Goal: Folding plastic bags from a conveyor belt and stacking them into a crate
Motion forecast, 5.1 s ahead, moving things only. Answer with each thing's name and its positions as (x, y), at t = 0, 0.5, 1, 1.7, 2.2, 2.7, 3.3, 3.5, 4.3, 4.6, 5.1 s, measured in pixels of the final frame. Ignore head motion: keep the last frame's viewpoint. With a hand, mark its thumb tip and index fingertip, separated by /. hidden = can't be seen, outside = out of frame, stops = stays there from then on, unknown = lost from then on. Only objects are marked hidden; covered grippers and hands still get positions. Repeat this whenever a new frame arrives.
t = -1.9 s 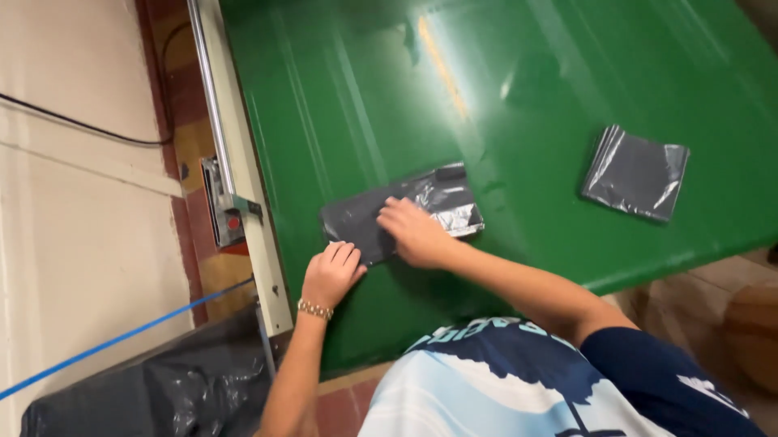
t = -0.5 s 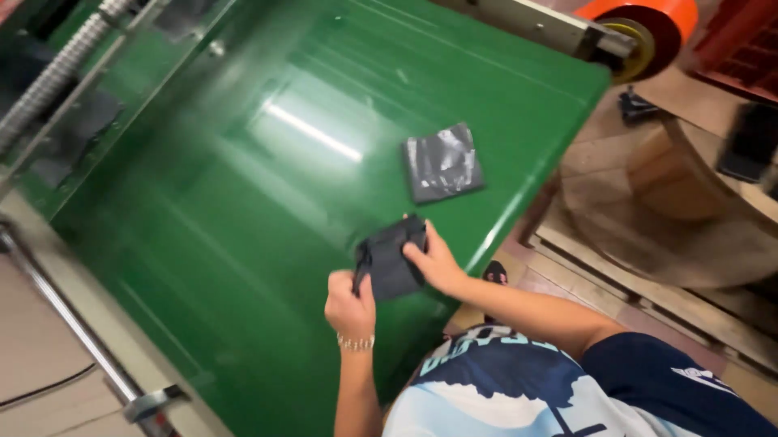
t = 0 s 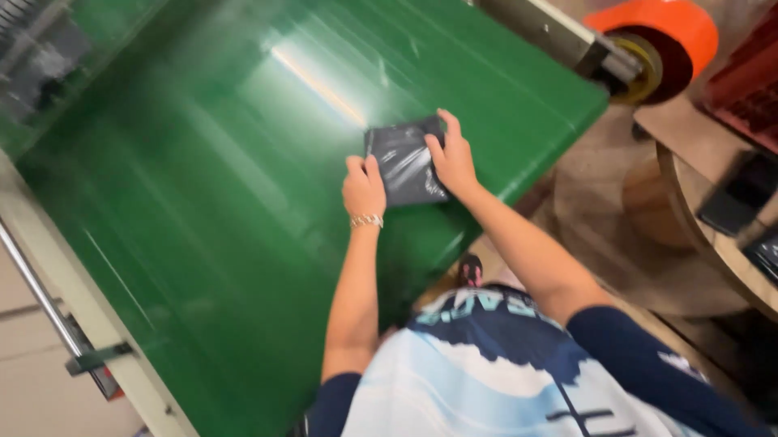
dark gray plastic bag: (406, 161) (407, 166) (440, 186) (543, 333) (718, 324) outside outside outside stops
dark gray plastic bag: hidden hidden hidden hidden hidden hidden hidden (383, 151) (383, 151) (383, 151) (383, 103)
left hand: (369, 157)/(365, 168) (378, 158)/(365, 165) (432, 198)/(423, 190) (527, 330)/(517, 319) (686, 318)/(675, 320) outside/(766, 249) (776, 256)/(749, 254) (763, 288)/(740, 285) (500, 364)/(496, 366) (450, 310)/(445, 309) (422, 162)/(404, 149)
right hand: (430, 137)/(440, 111) (426, 142)/(434, 115) (442, 203)/(435, 130) (585, 325)/(584, 325) outside outside outside outside (565, 251)/(563, 238) (525, 192)/(528, 177) (455, 113)/(462, 99)

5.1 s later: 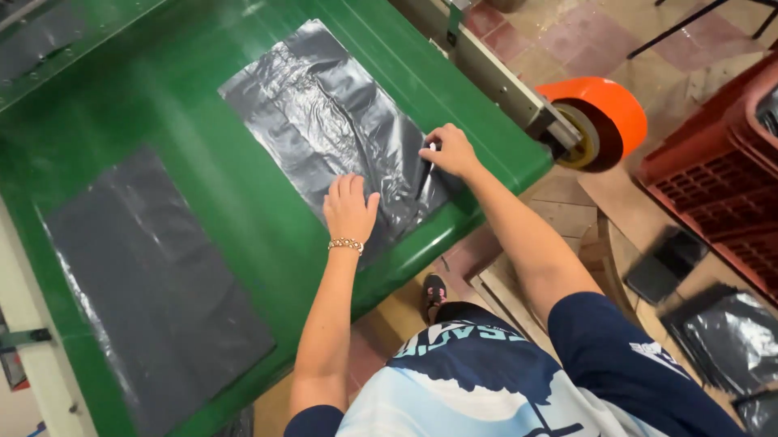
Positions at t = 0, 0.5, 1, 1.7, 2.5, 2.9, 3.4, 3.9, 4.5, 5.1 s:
dark gray plastic bag: (340, 136) (331, 115) (318, 125) (290, 157) (326, 154) (325, 155) (311, 166) (335, 176) (333, 188) (366, 181)
left hand: (378, 195)/(362, 180) (382, 198)/(361, 172) (406, 236)/(385, 206) (333, 277)/(333, 272) (264, 152)/(259, 152) (264, 147)/(239, 140) (235, 186)/(272, 178) (306, 206)/(282, 188) (332, 238)/(310, 214) (328, 182)/(338, 196)
right hand: (418, 153)/(427, 142) (439, 157)/(447, 143) (429, 176)/(448, 171) (455, 181)/(434, 189) (351, 108)/(363, 102) (345, 113)/(348, 89) (376, 144)/(370, 139) (385, 187)/(379, 167) (366, 166)/(362, 132) (393, 191)/(386, 192)

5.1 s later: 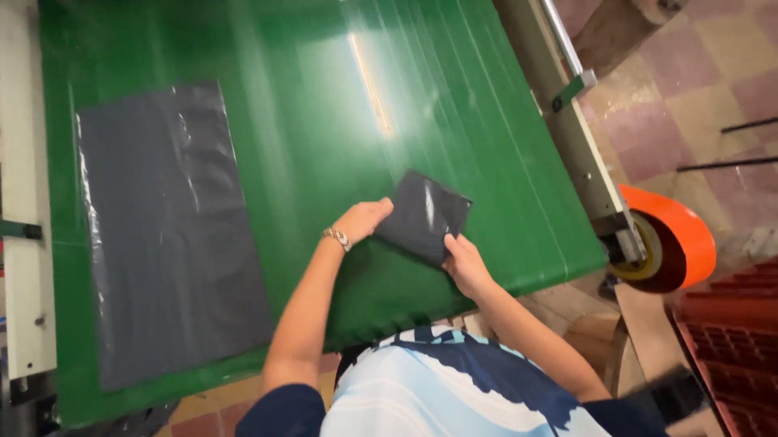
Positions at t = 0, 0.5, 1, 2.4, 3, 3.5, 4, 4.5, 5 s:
dark gray plastic bag: (173, 234) (173, 234) (173, 234) (187, 240) (211, 234) (185, 261) (193, 257) (221, 276) (243, 262)
left hand: (388, 203)/(389, 218) (327, 283)/(307, 273) (263, 345)/(223, 317) (76, 222)/(77, 218) (128, 210)/(116, 210) (42, 268)/(104, 257) (131, 324)/(110, 307) (191, 332)/(196, 328) (204, 258)/(186, 259)
right hand: (445, 235)/(436, 231) (384, 271)/(381, 264) (239, 298)/(229, 284) (206, 188)/(208, 182) (213, 168)/(218, 154) (229, 255)/(210, 258) (247, 261)/(234, 261) (184, 343)/(174, 336) (247, 278)/(243, 276)

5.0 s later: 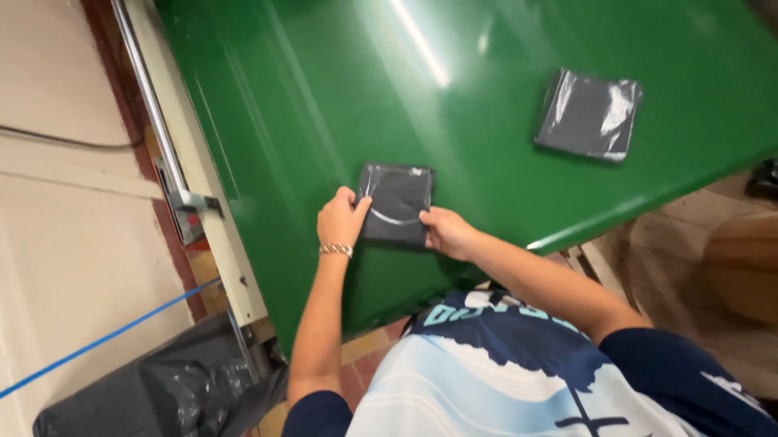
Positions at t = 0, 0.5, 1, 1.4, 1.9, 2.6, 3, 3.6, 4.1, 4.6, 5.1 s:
dark gray plastic bag: (395, 204) (390, 207) (574, 111) (591, 110) (580, 110) (707, 301) outside outside outside outside outside
left hand: (371, 201)/(353, 205) (368, 191)/(354, 181) (539, 96)/(527, 87) (562, 89)/(545, 90) (553, 95)/(528, 89) (704, 275)/(694, 260) outside/(752, 307) outside outside outside outside
right hand: (415, 213)/(409, 213) (408, 215)/(403, 217) (619, 101)/(646, 57) (620, 100)/(643, 63) (570, 152)/(585, 107) (732, 294)/(719, 267) outside outside outside outside outside

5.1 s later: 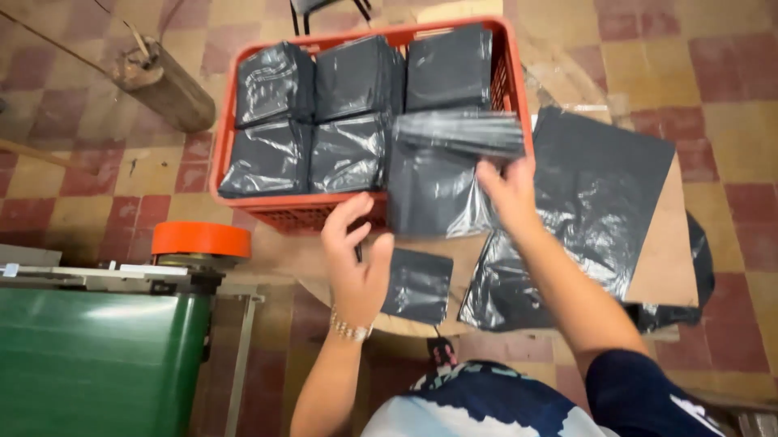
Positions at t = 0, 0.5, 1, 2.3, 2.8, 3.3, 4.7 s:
stack of folded gray plastic bags: (416, 285) (416, 285) (415, 276) (415, 154) (415, 154) hidden hidden
dark gray plastic bag: (450, 172) (442, 60) (427, 84) (427, 84) hidden hidden hidden
dark gray plastic bag: hidden hidden (81, 423) (81, 423) (81, 423) (97, 434) (105, 431)
left hand: (388, 232)/(357, 200) (375, 302)/(370, 291) (401, 261)/(382, 253) (407, 232)/(401, 222) outside outside outside
right hand: (474, 162)/(491, 126) (464, 50)/(485, 20) (452, 282)/(459, 267) (462, 154)/(487, 162) (315, 394)/(308, 385) (191, 382)/(205, 366) (68, 387)/(40, 370)

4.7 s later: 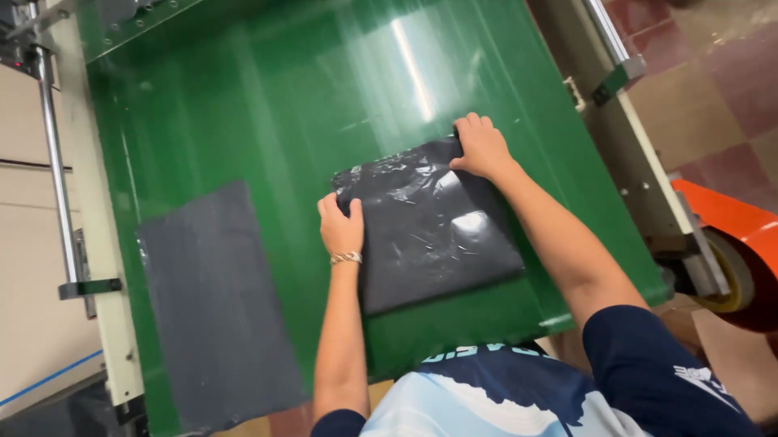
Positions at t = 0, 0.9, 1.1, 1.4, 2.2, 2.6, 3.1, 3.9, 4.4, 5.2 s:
dark gray plastic bag: (425, 225) (425, 254) (438, 262) (437, 257) (452, 250) stops
dark gray plastic bag: (221, 310) (221, 310) (221, 310) (221, 310) (221, 310) (221, 310) (221, 310) (217, 264) (239, 241) (216, 282)
left hand: (356, 202)/(338, 196) (360, 262)/(342, 246) (406, 268)/(393, 243) (421, 275)/(385, 241) (400, 232)/(409, 246) (393, 274)/(377, 260) (207, 399)/(202, 395) (78, 311)/(148, 298) (148, 264)/(147, 264) (95, 284)/(147, 270)
right hand: (453, 166)/(458, 127) (496, 279)/(486, 268) (446, 288)/(447, 254) (440, 261)/(457, 220) (477, 271)/(470, 267) (490, 294)/(499, 279) (283, 415)/(247, 429) (198, 249)/(211, 248) (220, 202)/(239, 186) (208, 268)/(189, 272)

